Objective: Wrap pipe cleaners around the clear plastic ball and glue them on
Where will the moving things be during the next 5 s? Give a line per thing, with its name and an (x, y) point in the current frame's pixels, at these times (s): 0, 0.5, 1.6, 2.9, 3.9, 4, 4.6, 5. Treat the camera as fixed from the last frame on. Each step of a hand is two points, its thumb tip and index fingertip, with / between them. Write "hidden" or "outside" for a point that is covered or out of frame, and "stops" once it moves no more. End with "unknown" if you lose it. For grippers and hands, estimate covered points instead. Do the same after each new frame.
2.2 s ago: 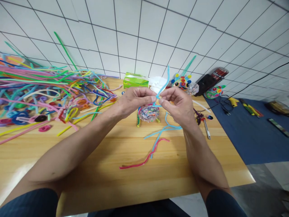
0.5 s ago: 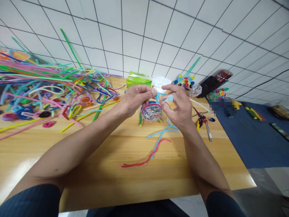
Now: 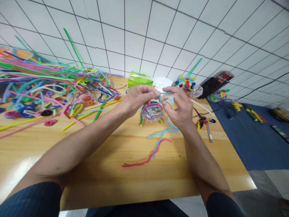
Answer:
left hand: (163, 93)/(156, 97) (159, 91)/(153, 95) (160, 87)/(155, 92) (161, 87)/(155, 93) (164, 93)/(157, 97) (164, 93)/(157, 96) (157, 99)/(161, 97) (171, 100)/(163, 101)
right hand: (162, 101)/(161, 101) (161, 104)/(160, 103) (161, 100)/(161, 100) (163, 100)/(165, 100) (163, 99)/(165, 102) (163, 98)/(166, 102) (164, 98)/(167, 103) (166, 94)/(169, 93)

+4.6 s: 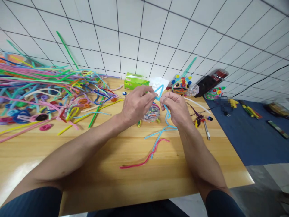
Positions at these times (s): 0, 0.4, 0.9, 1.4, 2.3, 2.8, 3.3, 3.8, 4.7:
light blue pipe cleaner: (160, 95) (160, 93) (160, 93) (163, 105) (162, 102) (162, 103) (162, 102) (160, 99) (159, 95)
left hand: (153, 99)/(157, 97) (165, 99)/(158, 101) (167, 101)/(159, 100) (165, 108)/(158, 110) (165, 104)/(156, 106) (163, 106)/(157, 106) (162, 105)/(158, 106) (165, 103)/(156, 107) (163, 95)/(154, 99)
right hand: (159, 98)/(162, 103) (161, 94)/(164, 93) (157, 97)/(160, 95) (162, 101)/(160, 100) (162, 96)/(161, 97) (161, 93)/(164, 99) (161, 94)/(165, 98) (157, 97)/(162, 97) (152, 103)/(159, 92)

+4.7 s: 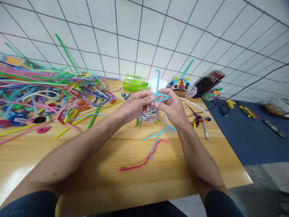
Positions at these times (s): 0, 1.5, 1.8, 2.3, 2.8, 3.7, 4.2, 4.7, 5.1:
left hand: (162, 96)/(153, 101) (154, 101)/(150, 103) (152, 95)/(149, 98) (157, 93)/(151, 97) (160, 93)/(152, 97) (155, 89)/(152, 96) (160, 93)/(153, 101) (156, 92)/(151, 99) (155, 90)/(150, 98)
right hand: (151, 104)/(157, 94) (158, 98)/(157, 98) (156, 101)/(152, 99) (159, 100)/(154, 100) (157, 101)/(153, 98) (159, 98)/(156, 100) (161, 99)/(153, 99) (159, 98)/(158, 100) (157, 97)/(158, 100)

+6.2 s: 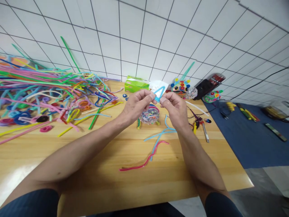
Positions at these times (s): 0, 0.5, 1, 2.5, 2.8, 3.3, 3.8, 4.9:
left hand: (160, 94)/(154, 100) (157, 91)/(153, 101) (160, 95)/(152, 102) (159, 91)/(152, 99) (159, 95)/(152, 100) (152, 96)/(152, 91) (152, 98)/(154, 98) (153, 103)/(153, 107)
right hand: (160, 99)/(162, 102) (158, 101)/(161, 102) (156, 101)/(160, 105) (161, 100)/(165, 104) (160, 101)/(163, 104) (162, 100)/(164, 103) (159, 98)/(162, 97) (165, 91)/(168, 101)

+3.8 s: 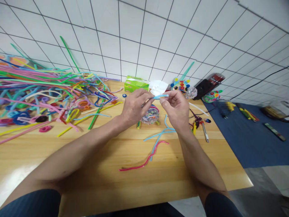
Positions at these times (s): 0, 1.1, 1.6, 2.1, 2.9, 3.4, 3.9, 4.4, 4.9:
light blue pipe cleaner: (159, 96) (161, 99) (160, 100) (162, 104) (160, 99) (158, 100) (159, 104) (161, 105) (159, 102)
left hand: (152, 98)/(154, 98) (152, 103)/(152, 107) (158, 104)/(154, 107) (162, 108)/(155, 110) (162, 102)/(153, 108) (163, 102)/(152, 107) (164, 105)/(155, 110) (164, 107)/(157, 110) (159, 105)/(153, 107)
right hand: (159, 98)/(162, 97) (165, 91)/(168, 101) (173, 87)/(168, 96) (165, 91)/(165, 97) (159, 97)/(160, 99) (157, 101)/(157, 97) (157, 99)/(159, 100) (158, 98)/(161, 100) (159, 98)/(161, 100)

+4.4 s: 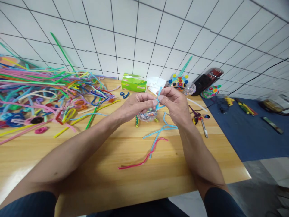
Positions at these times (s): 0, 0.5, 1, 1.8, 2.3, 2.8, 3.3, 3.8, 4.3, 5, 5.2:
light blue pipe cleaner: (158, 101) (157, 98) (156, 95) (157, 93) (158, 92) (156, 91) (158, 93) (157, 93) (156, 94) (154, 93) (154, 97)
left hand: (161, 103)/(155, 107) (156, 102)/(151, 104) (157, 94)/(151, 99) (159, 93)/(153, 99) (159, 92)/(151, 98) (154, 89)/(149, 96) (156, 92)/(150, 98) (155, 95)/(151, 98) (159, 95)/(149, 100) (156, 93)/(148, 101) (158, 96)/(150, 101)
right hand: (155, 94)/(158, 97) (156, 94)/(158, 97) (159, 99)/(156, 96) (159, 100)/(155, 97) (156, 99)/(153, 98) (156, 95)/(159, 97) (155, 98)/(159, 102) (156, 99)/(159, 101) (154, 99)/(159, 102) (155, 100)/(157, 91) (154, 102)/(154, 99)

